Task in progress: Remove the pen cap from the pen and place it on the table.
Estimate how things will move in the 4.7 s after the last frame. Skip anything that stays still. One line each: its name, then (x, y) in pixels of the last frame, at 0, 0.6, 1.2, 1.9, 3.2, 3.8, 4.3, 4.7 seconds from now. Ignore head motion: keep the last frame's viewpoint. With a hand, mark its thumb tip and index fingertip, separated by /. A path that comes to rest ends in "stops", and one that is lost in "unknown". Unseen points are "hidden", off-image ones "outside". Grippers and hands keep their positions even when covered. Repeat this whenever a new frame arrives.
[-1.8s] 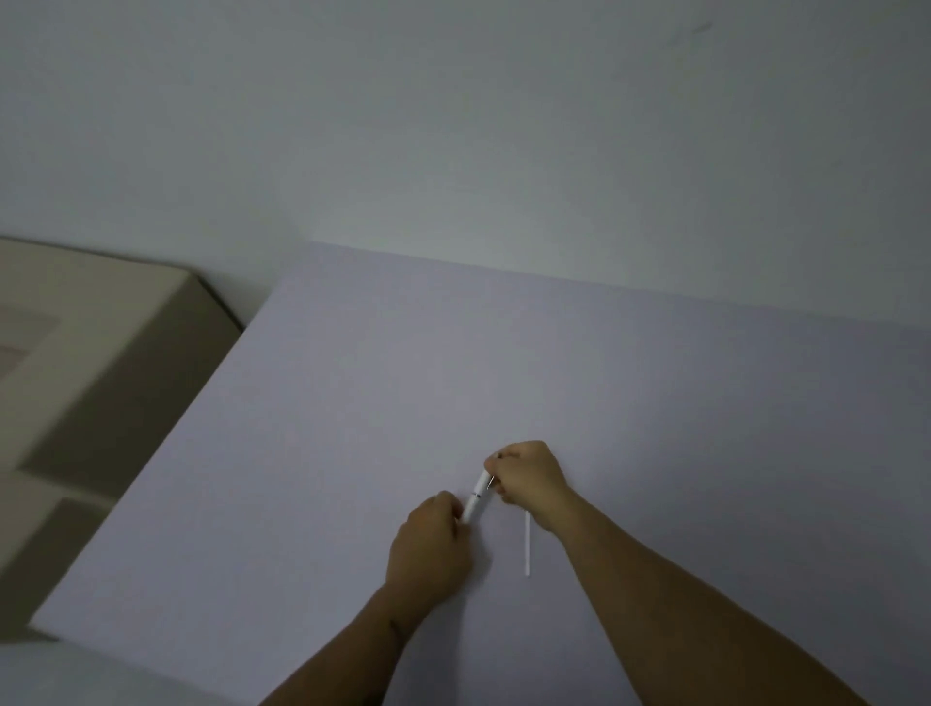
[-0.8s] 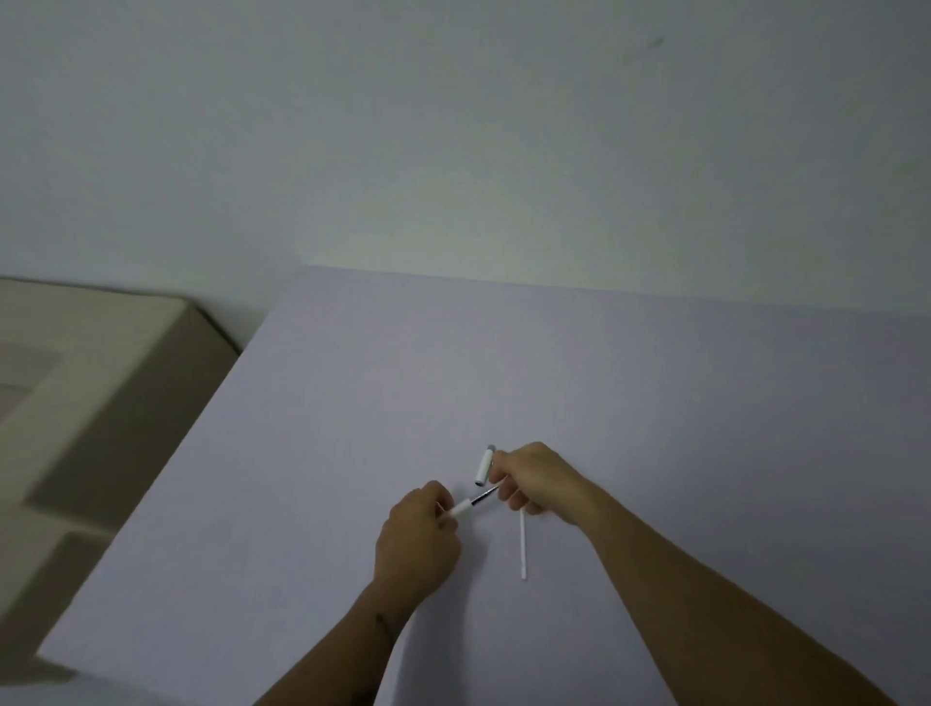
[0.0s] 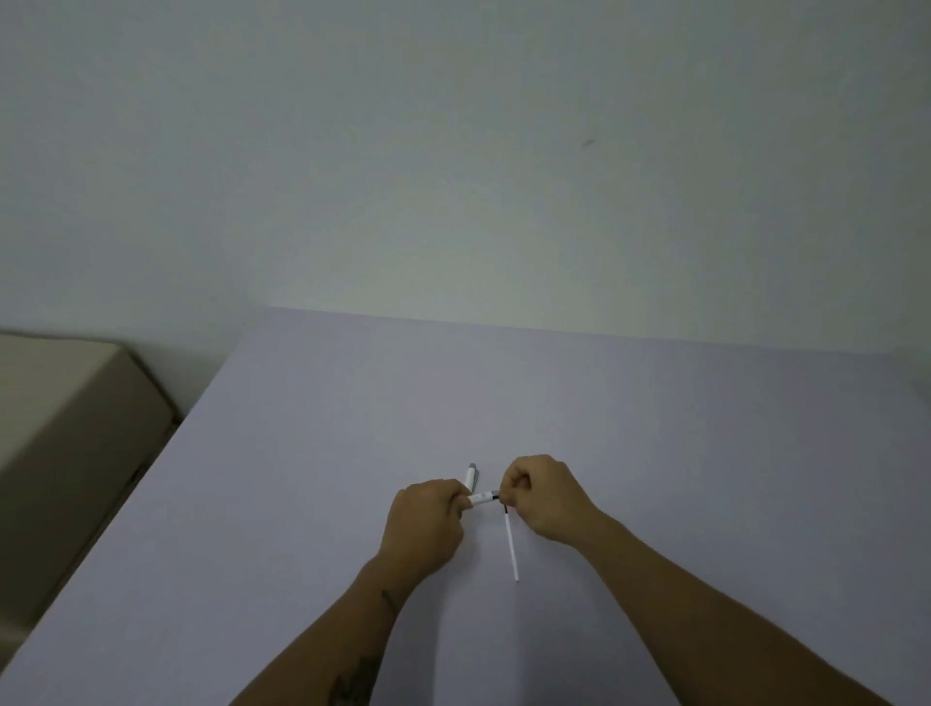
white pen barrel: (471, 501) (468, 493) (468, 491) (475, 504) (468, 517) stops
silver pen tip section: (503, 493) (501, 469) (497, 476) (500, 482) (482, 478) (482, 483) (480, 478) (478, 472)
left hand: (458, 495)/(464, 507) (455, 493)/(470, 508) (455, 489)/(470, 502) (469, 500)/(480, 510) (466, 504)/(474, 516) (465, 512)/(474, 525) (462, 510)/(471, 520) (460, 505)/(467, 518)
right hand: (505, 496)/(504, 498) (498, 482)/(496, 474) (495, 469)/(488, 473) (495, 477)/(486, 477) (486, 468)/(479, 481) (489, 479)/(474, 480) (484, 475)/(472, 474) (487, 471)/(476, 474)

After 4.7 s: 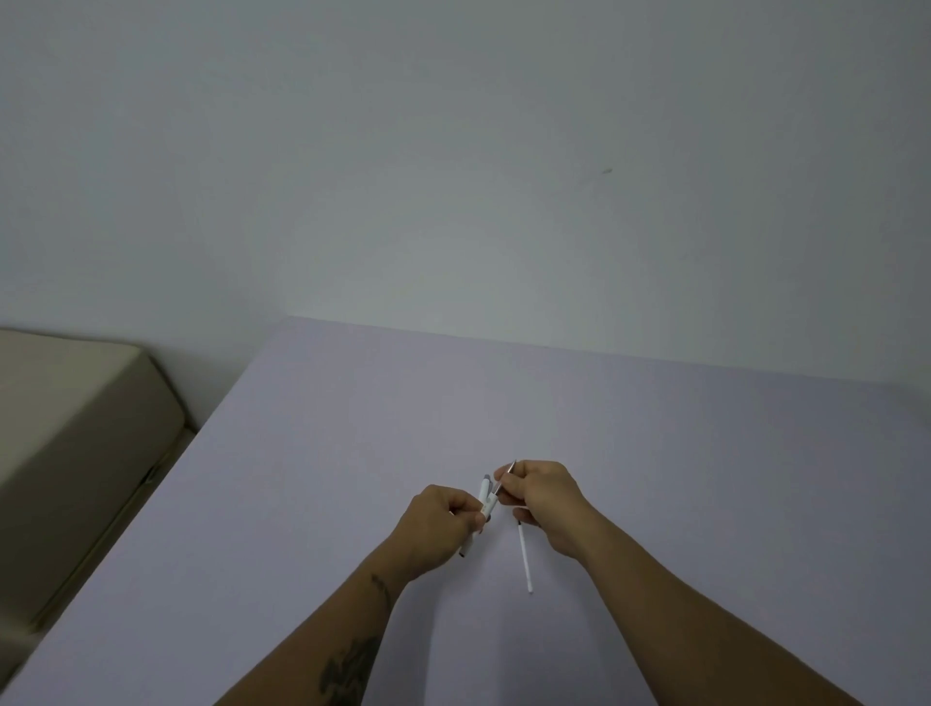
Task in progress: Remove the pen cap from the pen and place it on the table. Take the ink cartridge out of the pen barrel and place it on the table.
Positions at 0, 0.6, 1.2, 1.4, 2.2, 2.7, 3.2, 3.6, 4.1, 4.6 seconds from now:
white pen barrel: (480, 524) (480, 514) (466, 530) (463, 532) (503, 533) (486, 550) (482, 553) (467, 558) (474, 540) (482, 527)
silver pen tip section: (506, 476) (537, 424) (517, 451) (523, 453) (553, 463) stops
clear ink cartridge with dark end: hidden (494, 485) (474, 510) (470, 508) (541, 492) (545, 543) hidden hidden hidden hidden
white ink cartridge: (525, 553) (525, 553) (525, 553) (525, 553) (525, 553) (525, 553) (524, 550) (513, 526) (494, 505) (494, 505)
left hand: (479, 513)/(485, 525) (474, 517)/(479, 531) (460, 534)/(463, 548) (457, 537)/(462, 549) (500, 536)/(501, 545) (483, 554)/(485, 565) (477, 561)/(481, 561) (460, 567)/(466, 568) (467, 548)/(472, 549) (477, 532)/(482, 533)
right hand: (506, 480)/(495, 482) (532, 431)/(525, 441) (495, 485)/(505, 474) (491, 485)/(505, 475) (552, 479)/(544, 487) (544, 531)/(548, 535) (520, 540)/(530, 540) (513, 530)/(523, 539) (496, 514)/(495, 526) (500, 504)/(500, 507)

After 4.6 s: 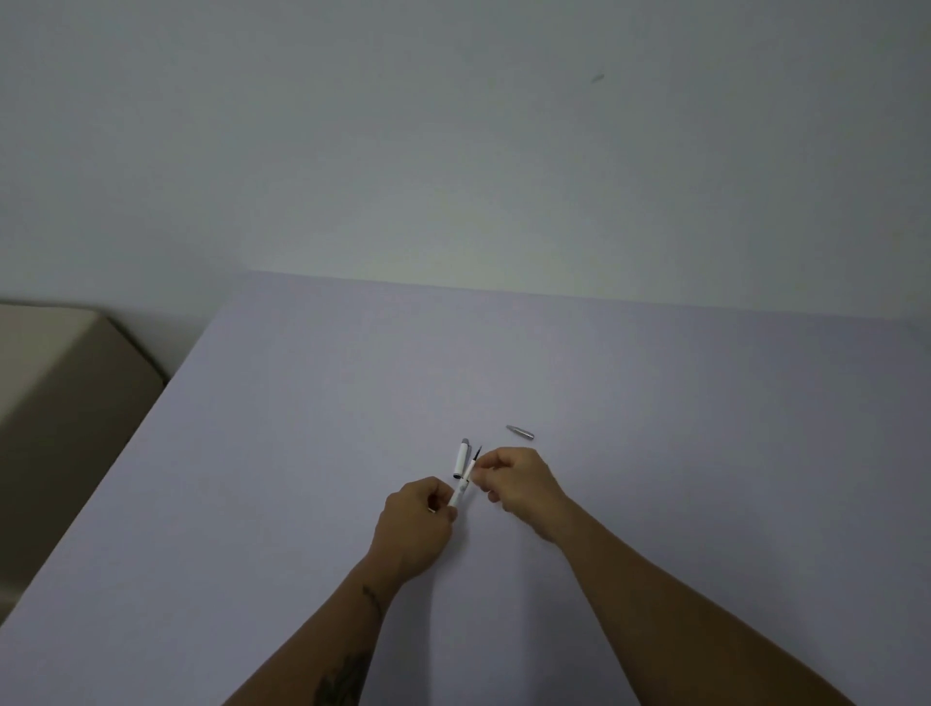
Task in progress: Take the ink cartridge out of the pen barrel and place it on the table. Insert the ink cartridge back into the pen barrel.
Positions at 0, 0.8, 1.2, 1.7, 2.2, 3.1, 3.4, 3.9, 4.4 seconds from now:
silver pen tip section: (521, 432) (531, 411) (516, 419) (484, 491) (477, 498) (488, 518) (483, 520) (472, 527) (467, 528)
white ink cartridge: (467, 476) (478, 457) (469, 463) (464, 476) (467, 479) hidden hidden hidden hidden
left hand: (450, 505)/(455, 506) (463, 490)/(467, 489) (451, 502)/(455, 504) (444, 512)/(445, 515) (441, 512)/(445, 515) (453, 506)/(462, 507) (451, 509)/(460, 509) (458, 523)/(463, 523) (455, 518)/(461, 514)
right hand: (474, 474)/(473, 478) (531, 446)/(525, 436) (507, 419)/(495, 419) (491, 459)/(477, 455) (495, 462)/(480, 456) (494, 481)/(486, 485) (482, 463)/(490, 473) (482, 474)/(502, 492) (479, 465)/(502, 492)

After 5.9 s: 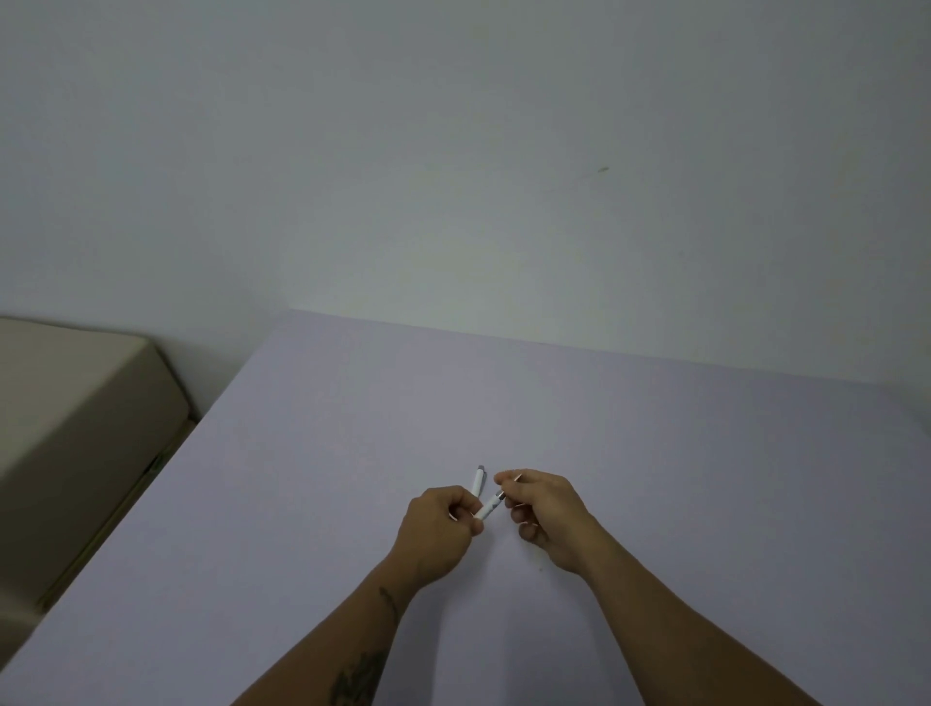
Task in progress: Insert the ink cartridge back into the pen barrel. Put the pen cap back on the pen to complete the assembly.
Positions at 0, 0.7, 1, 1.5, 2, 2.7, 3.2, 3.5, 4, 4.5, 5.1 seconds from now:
white pen barrel: (482, 514) (484, 515) (491, 519) (488, 516) (488, 513) (477, 503) (465, 498) (452, 487) (443, 507) (456, 508) (459, 509)
white pen cap: (479, 480) (479, 480) (479, 480) (479, 480) (479, 480) (479, 480) (479, 480) (479, 480) (478, 476) (494, 453) (484, 472)
silver pen tip section: (509, 486) (510, 487) (517, 496) (518, 491) (517, 489) (507, 480) (495, 479) (467, 459) (456, 478) (472, 480) hidden
left hand: (475, 519)/(480, 516) (476, 520)/(481, 519) (482, 524)/(488, 523) (481, 520)/(487, 518) (480, 517)/(484, 516) (473, 508)/(477, 506) (456, 503)/(462, 504) (445, 494)/(452, 497) (438, 514)/(448, 514) (450, 516)/(456, 516) (454, 517)/(461, 518)
right hand: (505, 490)/(493, 491) (507, 487)/(496, 492) (510, 485)/(527, 503) (510, 483)/(521, 503) (514, 488)/(504, 492) (501, 479)/(499, 491) (488, 473)/(498, 492) (511, 479)/(503, 474) (478, 482)/(485, 469) (496, 450)/(493, 455) (489, 469)/(487, 471)

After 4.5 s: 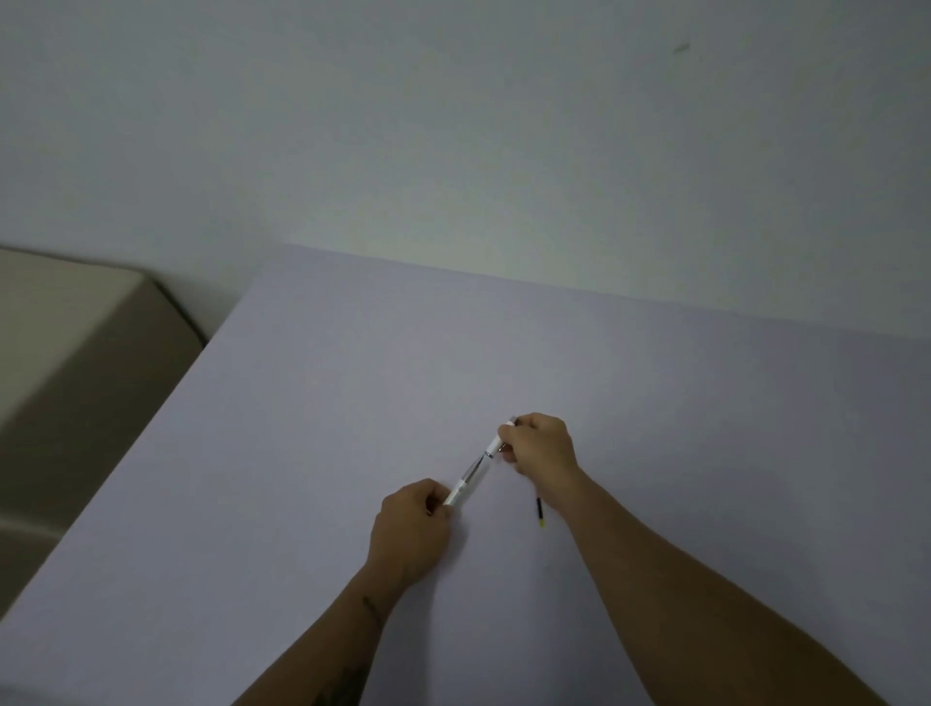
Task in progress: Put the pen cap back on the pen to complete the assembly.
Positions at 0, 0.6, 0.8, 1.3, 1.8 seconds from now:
white pen barrel: (452, 499) (455, 503) (453, 503) (495, 514) (492, 571)
white pen cap: (500, 438) (487, 463) (481, 465) (512, 446) (486, 503)
left hand: (444, 508)/(452, 509) (449, 512)/(456, 516) (445, 513)/(451, 511) (455, 502)/(451, 477) (441, 542)/(426, 478)
right hand: (504, 433)/(500, 439) (494, 457)/(490, 460) (485, 463)/(484, 469) (501, 462)/(504, 481) (480, 523)/(495, 514)

